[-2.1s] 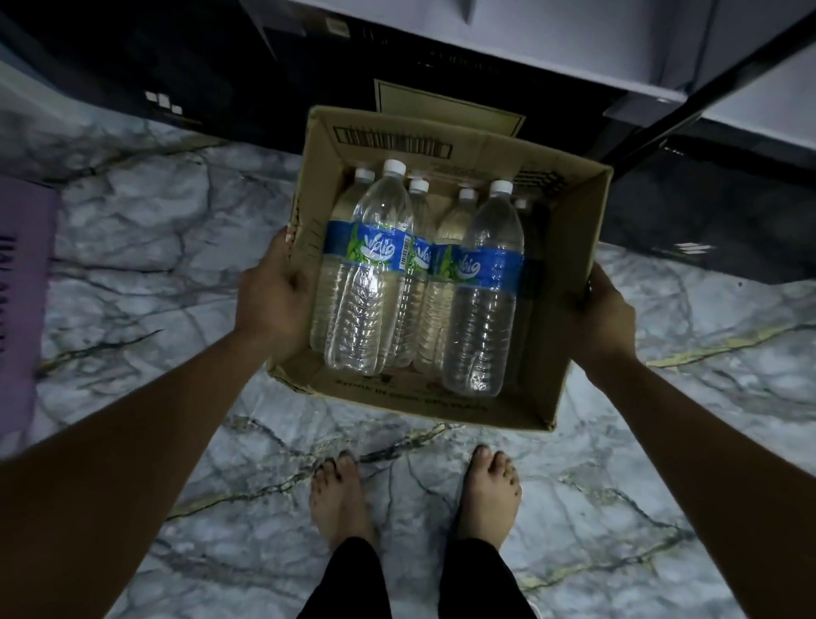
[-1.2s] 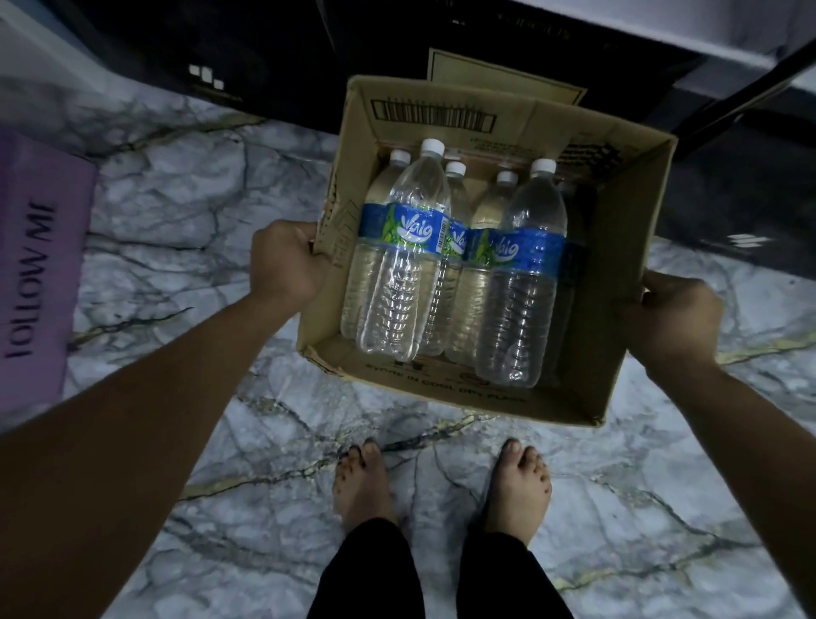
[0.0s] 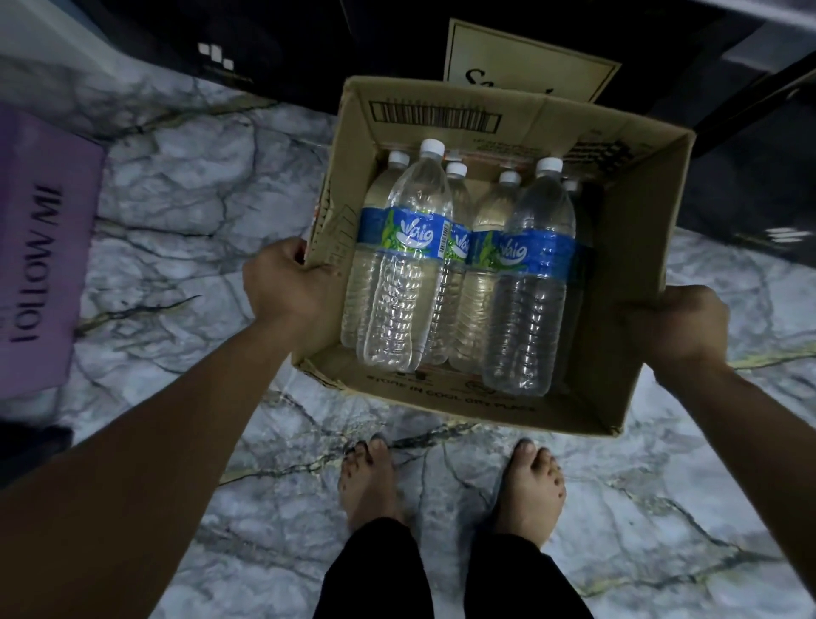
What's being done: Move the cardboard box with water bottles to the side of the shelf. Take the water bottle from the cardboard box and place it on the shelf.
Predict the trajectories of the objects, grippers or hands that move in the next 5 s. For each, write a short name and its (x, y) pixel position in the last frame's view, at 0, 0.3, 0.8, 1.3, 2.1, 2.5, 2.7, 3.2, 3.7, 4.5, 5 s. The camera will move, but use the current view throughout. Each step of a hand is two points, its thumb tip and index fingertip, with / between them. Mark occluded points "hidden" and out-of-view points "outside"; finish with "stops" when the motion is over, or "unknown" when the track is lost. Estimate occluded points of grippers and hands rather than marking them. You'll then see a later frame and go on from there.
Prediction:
open cardboard box: (485, 255) (479, 254) (416, 287) (260, 348) outside (222, 568) (241, 530) (195, 506) (200, 508) stops
clear water bottle with blue label: (409, 258) (398, 261) (319, 310) outside outside outside outside outside outside outside (187, 605)
clear water bottle with blue label: (532, 278) (522, 279) (457, 321) (249, 452) outside outside (208, 584) (187, 568) (200, 565) (200, 568) (207, 524)
clear water bottle with blue label: (450, 265) (445, 272) (389, 309) (251, 371) outside (250, 573) (252, 534) (221, 516) stops
clear water bottle with blue label: (485, 271) (480, 276) (429, 314) (327, 342) (238, 595) (280, 516) (277, 483) (237, 462) stops
left hand: (323, 264)/(318, 275) (308, 267)/(303, 275) (200, 318)/(195, 336) outside outside outside outside outside outside outside (218, 562)/(126, 611)
right hand: (635, 309)/(640, 325) (646, 302)/(640, 313) (605, 324)/(593, 328) (570, 300)/(577, 347) outside (232, 498)/(250, 505) (257, 460)/(258, 485) (191, 436)/(196, 458) (209, 456)/(220, 455) (146, 560)/(92, 543) (199, 538)/(136, 498)

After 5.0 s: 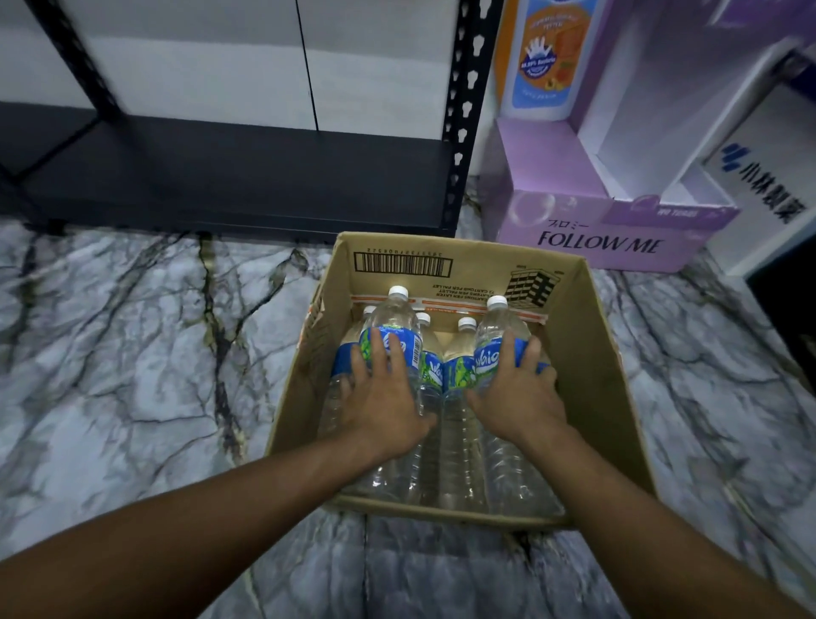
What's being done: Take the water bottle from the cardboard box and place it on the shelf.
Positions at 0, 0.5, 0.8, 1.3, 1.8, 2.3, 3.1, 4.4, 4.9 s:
clear water bottle with blue label: (393, 385) (389, 388) (384, 389) (382, 389) (403, 219) hidden hidden hidden hidden
clear water bottle with blue label: (510, 398) (509, 399) (513, 400) (514, 403) (562, 290) hidden hidden hidden hidden
left hand: (437, 412)/(391, 330) (440, 405)/(389, 322) (426, 409)/(382, 319) (413, 416)/(368, 307) (467, 280)/(380, 116) unknown
right hand: (464, 388)/(511, 328) (464, 406)/(527, 325) (478, 401)/(537, 325) (479, 398)/(536, 323) (507, 294)/(611, 197) unknown

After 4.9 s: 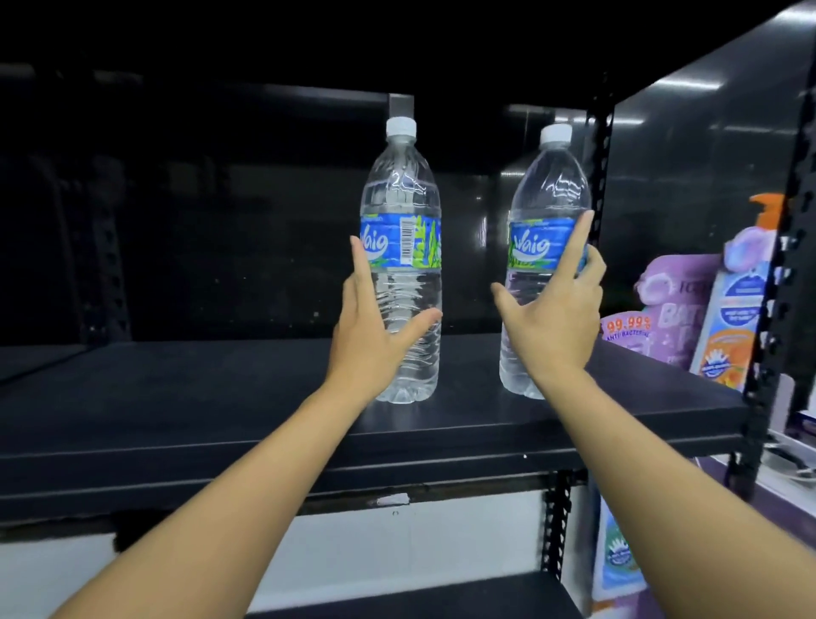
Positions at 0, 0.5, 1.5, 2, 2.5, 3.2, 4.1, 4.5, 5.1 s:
clear water bottle with blue label: (546, 262) (550, 263) (545, 262) (549, 260) (548, 259) (512, 258) (522, 255) stops
left hand: (439, 309)/(351, 234) (468, 313)/(412, 225) (539, 340)/(504, 291) (531, 355)/(503, 303) (529, 391)/(516, 385) (530, 391)/(518, 393) (495, 345)/(496, 326) (407, 317)/(366, 280) (386, 304)/(370, 282)
right hand: (495, 286)/(590, 218) (530, 306)/(623, 245) (551, 314)/(559, 290) (542, 322)/(551, 289) (531, 336)/(552, 292) (492, 319)/(501, 298) (504, 323)/(520, 294) (423, 311)/(437, 296) (415, 321)/(429, 294)

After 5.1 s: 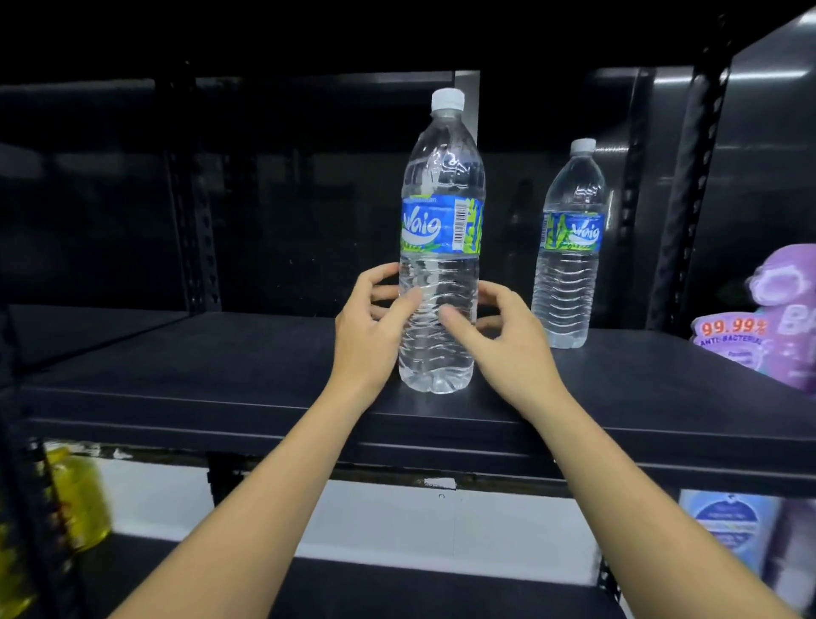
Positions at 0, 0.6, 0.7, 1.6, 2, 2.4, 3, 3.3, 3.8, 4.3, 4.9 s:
clear water bottle with blue label: (441, 245) (448, 244) (447, 243) (457, 245) (555, 246) (616, 251) (605, 248) (605, 248) (608, 247) (617, 261) (617, 261)
left hand: (417, 290)/(404, 267) (427, 296)/(393, 266) (432, 294)/(393, 267) (438, 319)/(400, 278) (536, 338)/(493, 267) (600, 331)/(552, 258) (591, 322)/(560, 269) (587, 322)/(560, 271) (589, 353)/(562, 294) (551, 444)/(523, 372) outside
right hand: (444, 308)/(466, 281) (435, 323)/(471, 271) (438, 322)/(462, 272) (444, 335)/(481, 278) (549, 354)/(574, 276) (607, 340)/(625, 277) (595, 323)/(605, 288) (590, 336)/(624, 278) (593, 332)/(620, 286) (652, 406)/(653, 353) outside

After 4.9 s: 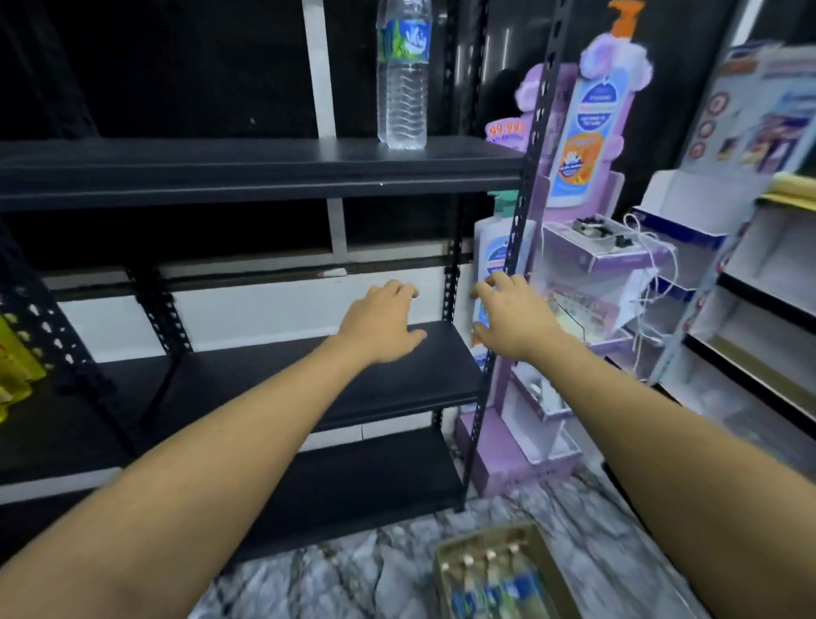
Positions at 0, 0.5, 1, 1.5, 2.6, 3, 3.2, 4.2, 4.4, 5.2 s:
clear water bottle with blue label: (473, 600) (473, 600) (473, 600) (473, 600) outside outside outside (543, 277) (546, 182) outside
clear water bottle with blue label: (498, 596) (498, 596) (498, 596) (498, 596) (524, 618) outside outside (596, 289) (617, 205) (421, 24)
left hand: (425, 330)/(413, 290) (502, 452)/(480, 429) (505, 566)/(484, 549) (492, 583)/(475, 567) (499, 589)/(476, 570) outside/(485, 587) (511, 615)/(484, 579) (564, 278)/(533, 222) (571, 176)/(521, 107) outside
right hand: (477, 323)/(478, 295) (563, 452)/(554, 429) (569, 555)/(562, 545) (511, 574)/(513, 561) (506, 587)/(506, 570) (519, 614)/(518, 575) (521, 608)/(520, 574) (578, 281)/(615, 235) (592, 189)/(645, 125) outside

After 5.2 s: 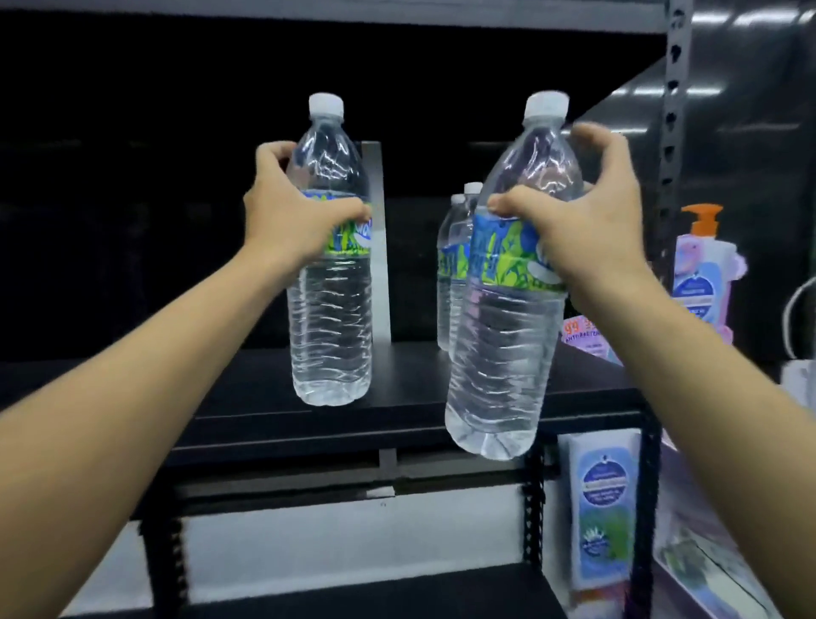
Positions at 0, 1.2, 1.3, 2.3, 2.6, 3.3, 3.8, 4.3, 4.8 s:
clear water bottle with blue label: (329, 253) (269, 281) stops
clear water bottle with blue label: (516, 278) (369, 279) (371, 277) (380, 274) (379, 275) (380, 275) (369, 275) stops
left hand: (374, 211)/(303, 158) (293, 253)/(232, 216) (297, 265)/(244, 218) (384, 326)/(376, 291) (388, 334)/(367, 293) (367, 397)/(372, 361) (366, 393)/(364, 385) stops
right hand: (493, 198)/(563, 128) (351, 248)/(407, 202) (359, 258)/(412, 210) (392, 325)/(399, 302) (392, 325)/(392, 302) (373, 352)/(394, 303) (353, 340)/(379, 310) (352, 335)/(377, 318) (361, 334)/(389, 309)

